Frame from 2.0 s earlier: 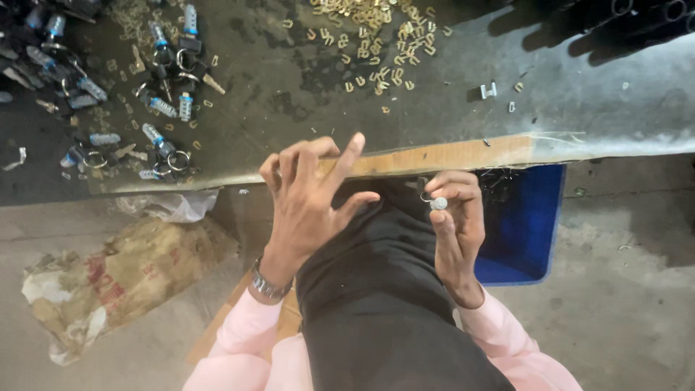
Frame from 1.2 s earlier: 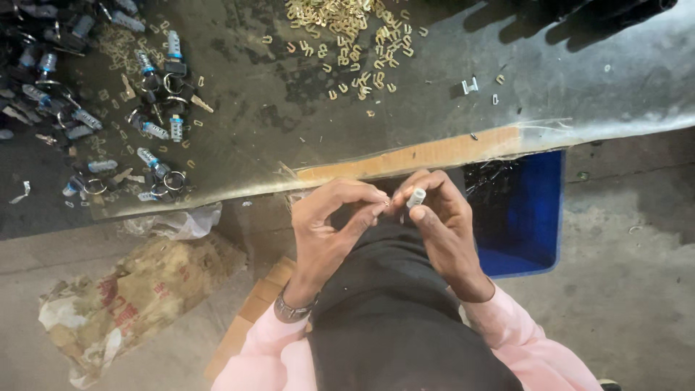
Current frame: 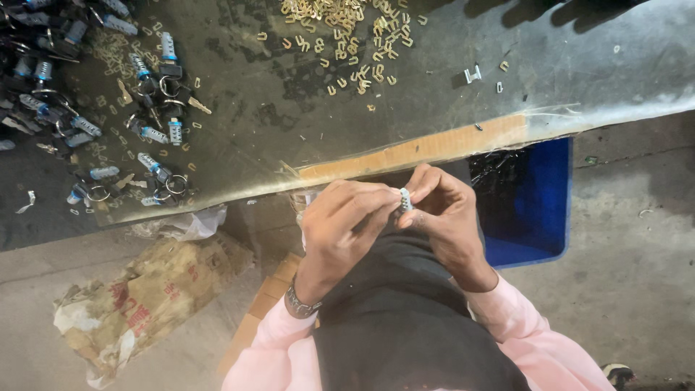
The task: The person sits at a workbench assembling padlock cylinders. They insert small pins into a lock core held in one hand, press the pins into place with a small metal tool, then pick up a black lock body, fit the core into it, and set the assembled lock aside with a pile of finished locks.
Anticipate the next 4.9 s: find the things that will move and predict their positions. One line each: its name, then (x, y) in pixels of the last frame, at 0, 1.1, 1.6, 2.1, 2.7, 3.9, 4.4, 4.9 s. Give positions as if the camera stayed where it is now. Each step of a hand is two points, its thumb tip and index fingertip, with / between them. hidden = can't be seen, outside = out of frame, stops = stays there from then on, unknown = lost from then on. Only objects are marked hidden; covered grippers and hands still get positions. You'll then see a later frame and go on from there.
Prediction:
silver lock core with keys: (405, 201) (366, 198) (390, 209) (398, 206) (430, 228) hidden hidden hidden
black cylindrical lock body: hidden (578, 40) (438, 202) (426, 205) (450, 215) hidden hidden hidden
silver lock core with keys: (175, 127) (175, 127) (175, 127) (175, 127) (175, 127) (413, 200) (404, 189) (398, 191)
left hand: (392, 204)/(390, 193) (359, 214)/(374, 184) (386, 215)/(390, 216) (390, 211)/(381, 201) (402, 239)/(405, 215) (350, 180)/(315, 133) (351, 182)/(330, 153) (348, 180)/(327, 152)
right hand: (399, 219)/(415, 203) (559, 58)/(600, 41) (457, 202)/(445, 184) (439, 189)/(430, 195) (469, 196)/(463, 209) (407, 203)/(384, 192) (402, 201)/(402, 176) (396, 205)/(403, 190)

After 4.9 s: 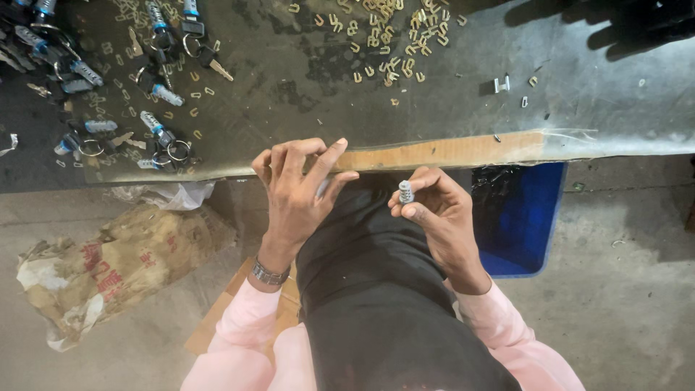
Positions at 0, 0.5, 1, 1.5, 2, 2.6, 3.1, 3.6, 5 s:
silver lock core with keys: (406, 192) (403, 197) (406, 202) (403, 207) (406, 214) (415, 195) (419, 191) (412, 194) (390, 225)
left hand: (357, 174)/(340, 142) (349, 175)/(346, 160) (388, 207)/(388, 196) (398, 207)/(396, 199) (397, 217)/(395, 210) (337, 148)/(338, 141) (384, 145)/(360, 92) (370, 195)/(371, 189) (390, 230)/(392, 208)
right hand: (402, 206)/(410, 192) (401, 210)/(410, 195) (398, 219)/(409, 203) (396, 225)/(412, 209) (401, 227)/(415, 213) (411, 207)/(418, 193) (416, 203)/(424, 190) (410, 207)/(417, 192) (419, 236)/(426, 198)

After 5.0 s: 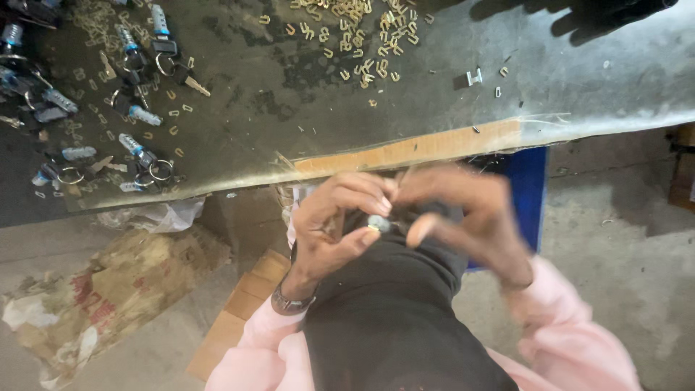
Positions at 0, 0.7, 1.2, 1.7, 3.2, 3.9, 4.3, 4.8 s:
silver lock core with keys: (378, 224) (354, 214) (356, 215) (329, 199) (391, 212) (393, 220) (386, 194) (322, 115)
black cylindrical lock body: hidden hidden hidden (457, 75) (420, 211) (418, 217) (411, 190) (373, 106)
bunch of black lock bodies: hidden hidden (479, 45) (490, 27) stops
left hand: (378, 229)/(377, 207) (356, 223)/(353, 208) (356, 222)/(358, 209) (332, 208)/(343, 187) (379, 216)/(374, 207) (385, 227)/(387, 223) (376, 202)/(380, 195) (313, 120)/(310, 116)

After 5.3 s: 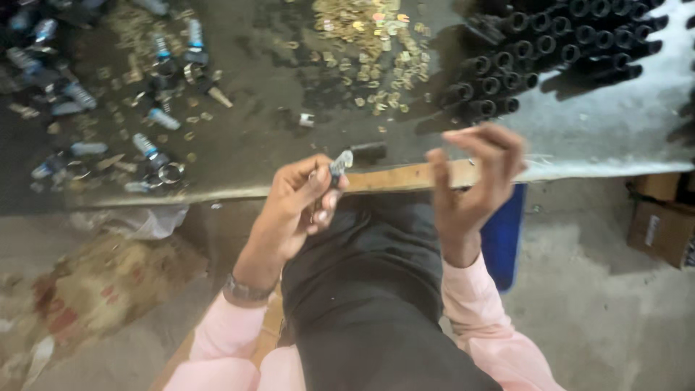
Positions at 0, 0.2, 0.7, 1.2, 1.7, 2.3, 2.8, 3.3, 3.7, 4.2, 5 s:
silver lock core with keys: (340, 165) (367, 182) (378, 204) (374, 216) (373, 220) (383, 226) (395, 241) (470, 222) hidden hidden hidden
black cylindrical lock body: (368, 153) (368, 153) (368, 153) (368, 153) (368, 153) (368, 153) (368, 153) (368, 153) (368, 153) (397, 165) (425, 226)
black cylindrical lock body: (507, 105) (507, 105) (510, 105) (452, 217) (402, 228) (403, 227) (409, 232) (484, 222) hidden hidden hidden
small silver metal clip: (307, 119) (307, 119) (307, 119) (307, 119) (307, 119) (307, 119) (307, 119) (309, 122) (306, 120) (315, 169) (374, 220)
left hand: (327, 170)/(339, 186) (350, 190)/(365, 201) (367, 210)/(378, 218) (361, 219)/(369, 230) (362, 223)/(367, 233) (374, 229)/(368, 227) (380, 255)/(389, 245) (305, 129)/(298, 112) (311, 134)/(302, 122) (313, 166)/(298, 151) (374, 224)/(368, 211)
right hand: (426, 148)/(448, 136) (486, 126)/(513, 120) (493, 106)/(517, 106) (473, 228)/(464, 201) (424, 212)/(414, 211) (418, 204)/(414, 214) (399, 215)/(407, 229) (480, 215)/(490, 215) (384, 200)/(394, 184) (388, 177)/(398, 153) (388, 221)/(393, 212)

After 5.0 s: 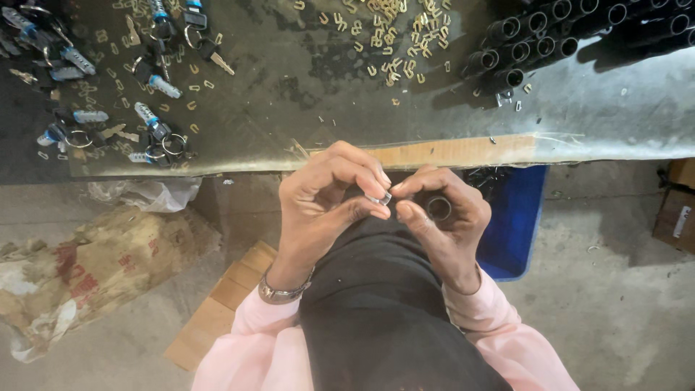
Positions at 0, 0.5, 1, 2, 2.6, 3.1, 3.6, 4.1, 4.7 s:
black cylindrical lock body: (438, 207) (437, 207) (420, 222) (415, 198) (405, 199) (405, 186) (360, 120) stops
silver lock core with keys: (194, 13) (194, 13) (194, 13) (194, 13) (194, 13) (194, 13) (194, 13) (231, 92) (268, 88)
left hand: (384, 203)/(377, 189) (390, 208)/(381, 192) (379, 201)/(383, 191) (383, 202)/(387, 189) (388, 215)/(397, 201) (400, 199)/(391, 172) (345, 125)/(328, 96) (282, 132)/(266, 106) (280, 114)/(273, 108)
right hand: (398, 201)/(404, 191) (396, 198)/(403, 190) (402, 192)/(405, 189) (415, 209)/(415, 183) (402, 207)/(417, 184) (396, 194)/(422, 167) (499, 82)/(539, 79) (488, 94)/(520, 88) (371, 209)/(370, 185)

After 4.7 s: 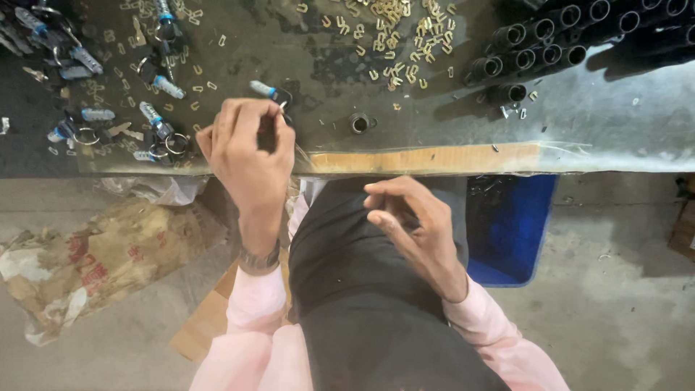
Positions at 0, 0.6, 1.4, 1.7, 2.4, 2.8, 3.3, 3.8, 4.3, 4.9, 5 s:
black cylindrical lock body: (361, 125) (361, 125) (361, 125) (361, 125) (361, 125) (361, 125) (361, 125) (361, 125) (361, 125) (422, 183) (422, 194)
silver lock core with keys: (268, 92) (416, 223) (389, 205) (393, 204) (386, 212) (389, 206) (403, 211) (403, 210) (346, 215) (352, 193) (352, 193)
left hand: (284, 115)/(276, 110) (334, 99)/(373, 75) (336, 176)/(329, 171) (315, 152)/(308, 149) (289, 141)/(286, 135) (367, 206)/(367, 190) (380, 211)/(378, 195) (389, 212)/(389, 203) (346, 223)/(347, 207) (336, 205)/(358, 200) (346, 209)/(361, 211)
right hand: (371, 213)/(371, 188) (426, 228)/(407, 215) (383, 218)/(391, 201) (386, 215)/(393, 200) (379, 224)/(388, 209) (389, 215)/(389, 203) (416, 216)/(404, 202) (409, 217)/(408, 210) (388, 206)/(406, 178) (421, 194)/(425, 168) (433, 201)/(426, 178)

